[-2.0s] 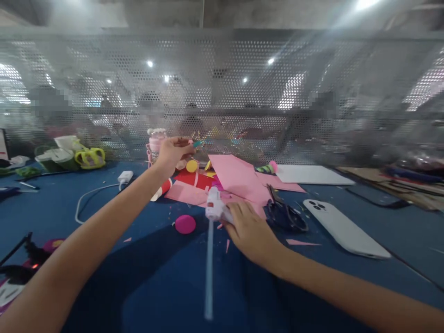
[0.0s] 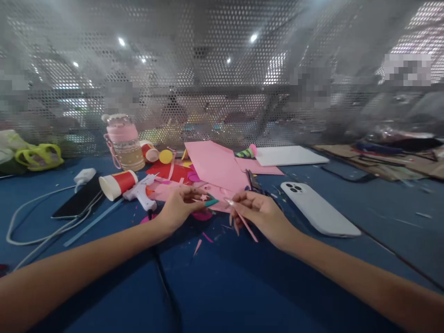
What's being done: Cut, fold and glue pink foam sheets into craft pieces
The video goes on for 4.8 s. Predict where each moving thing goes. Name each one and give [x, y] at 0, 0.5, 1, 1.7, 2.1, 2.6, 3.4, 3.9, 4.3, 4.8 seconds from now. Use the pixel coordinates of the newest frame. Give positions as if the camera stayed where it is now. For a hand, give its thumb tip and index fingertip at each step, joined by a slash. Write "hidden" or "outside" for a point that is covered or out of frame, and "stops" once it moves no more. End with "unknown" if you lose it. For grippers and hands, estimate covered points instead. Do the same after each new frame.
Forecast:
thin pink stick: [244, 222] [242, 219] [238, 214] [241, 208] [238, 212] [239, 213] [241, 217] [243, 216] [244, 214] [242, 220]
right hand: [232, 204]/[235, 204] [189, 318]/[164, 297] [226, 211]/[214, 195] [229, 192]/[229, 189] [231, 200]/[229, 195] [231, 198]/[226, 200] [231, 201]/[230, 201] [234, 199]/[233, 200] [234, 197]/[230, 196] [232, 203]/[229, 203]

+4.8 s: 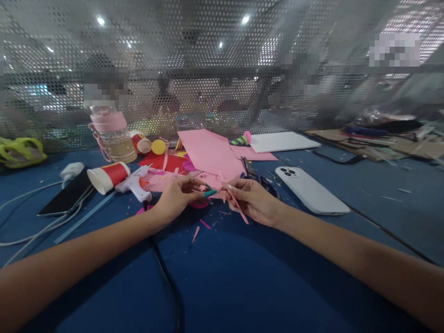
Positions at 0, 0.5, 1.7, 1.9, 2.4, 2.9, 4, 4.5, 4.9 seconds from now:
thin pink stick: [237, 204] [237, 207] [228, 214] [228, 214] [228, 214] [227, 213] [228, 214] [228, 214] [234, 207]
small pink foam flower piece: [203, 189] [204, 189] [207, 194] [207, 194] [207, 195] [207, 195] [207, 197] [208, 196] [213, 184]
left hand: [208, 195]/[205, 187] [208, 195]/[205, 187] [209, 202]/[209, 192] stops
right hand: [227, 189]/[224, 189] [225, 196]/[229, 194] [218, 212]/[217, 187] [217, 212]/[217, 188] [216, 212]/[216, 189] [215, 211]/[217, 190] [215, 212]/[217, 193] [215, 211]/[217, 191] [222, 194]/[220, 183]

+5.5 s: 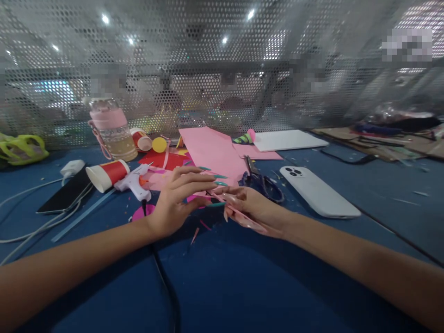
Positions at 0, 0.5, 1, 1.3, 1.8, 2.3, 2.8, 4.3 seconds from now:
thin pink stick: [240, 214] [240, 214] [241, 213] [241, 213] [240, 211] [241, 208] [242, 208] [250, 196]
small pink foam flower piece: [210, 192] [211, 198] [212, 198] [213, 198] [210, 195] [217, 182] [216, 180] [231, 165]
left hand: [214, 201]/[219, 187] [213, 201]/[220, 194] [213, 199]/[219, 196] [213, 200]/[220, 196] [218, 208]/[220, 184] [190, 168]/[184, 185] [200, 179]/[196, 188] [181, 167]/[185, 173]
right hand: [223, 196]/[211, 194] [221, 199]/[217, 200] [222, 197]/[218, 199] [224, 198]/[219, 199] [224, 197]/[215, 197] [227, 192]/[230, 199] [228, 192]/[227, 197] [234, 182]/[232, 180]

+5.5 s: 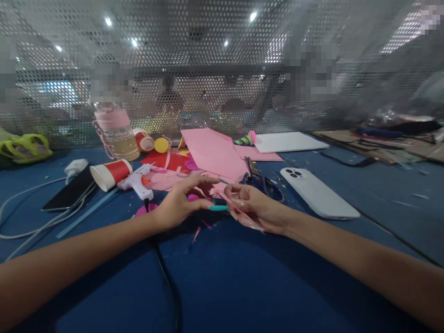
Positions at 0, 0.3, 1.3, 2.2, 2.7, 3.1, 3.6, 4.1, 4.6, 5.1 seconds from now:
thin pink stick: [241, 211] [240, 217] [240, 217] [233, 210] [233, 210] [236, 211] [238, 211] [238, 211] [235, 208] [234, 204]
small pink foam flower piece: [216, 190] [214, 197] [213, 198] [208, 187] [205, 189] [206, 189] [206, 188] [207, 188] [213, 182] [221, 175]
left hand: [215, 204]/[220, 182] [214, 205]/[221, 191] [214, 203]/[220, 195] [212, 196]/[212, 170] [211, 194]/[217, 183] [209, 191]/[217, 183] [209, 189]/[217, 184] [210, 190]/[216, 184] [208, 187]/[205, 164] [195, 170]/[191, 191]
right hand: [232, 202]/[231, 198] [229, 212]/[229, 199] [225, 211]/[231, 201] [223, 204]/[219, 203] [223, 205]/[219, 203] [222, 203]/[218, 203] [222, 202]/[218, 201] [223, 203]/[218, 202] [228, 201]/[225, 199] [228, 200]/[228, 195]

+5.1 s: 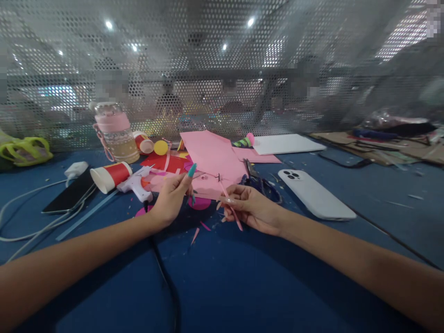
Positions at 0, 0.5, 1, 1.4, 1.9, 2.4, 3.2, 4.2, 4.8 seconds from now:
thin pink stick: [232, 205] [231, 205] [232, 199] [234, 197] [233, 197] [232, 197] [232, 214] [232, 215] [222, 211]
small pink foam flower piece: [219, 178] [219, 177] [219, 172] [227, 175] [226, 177] [223, 175] [207, 190] [206, 191] [208, 182]
left hand: [193, 172]/[190, 193] [197, 183]/[200, 180] [207, 187]/[205, 183] [215, 203]/[205, 217] [214, 203]/[204, 217] [199, 175]/[197, 185] [209, 193]/[215, 183] [210, 194]/[213, 185] [211, 196]/[209, 179]
right hand: [225, 201]/[225, 197] [226, 201]/[226, 196] [226, 190]/[224, 194] [221, 199]/[224, 201] [220, 203]/[228, 208] [222, 195]/[228, 205] [216, 206]/[224, 212] [216, 207]/[224, 213] [208, 204]/[212, 210]

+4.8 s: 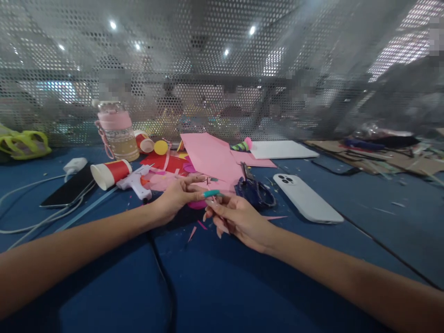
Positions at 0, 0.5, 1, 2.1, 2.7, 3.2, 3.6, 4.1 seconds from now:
thin pink stick: [220, 209] [209, 207] [208, 207] [203, 199] [192, 187] [192, 190] [198, 199] [205, 214]
small pink foam flower piece: [207, 181] [197, 178] [196, 180] [194, 173] [186, 163] [190, 165] [206, 174] [221, 189]
left hand: [210, 195]/[208, 179] [200, 188]/[198, 176] [208, 196]/[206, 184] [204, 188]/[199, 184] [195, 177]/[194, 175] [197, 180]/[196, 176] [206, 190]/[204, 178] [219, 205]/[214, 190]
right hand: [207, 202]/[211, 208] [202, 209]/[203, 215] [200, 217]/[203, 222] [203, 212]/[202, 209] [205, 211]/[205, 202] [203, 213]/[201, 199] [218, 194]/[215, 194] [236, 189]/[229, 178]

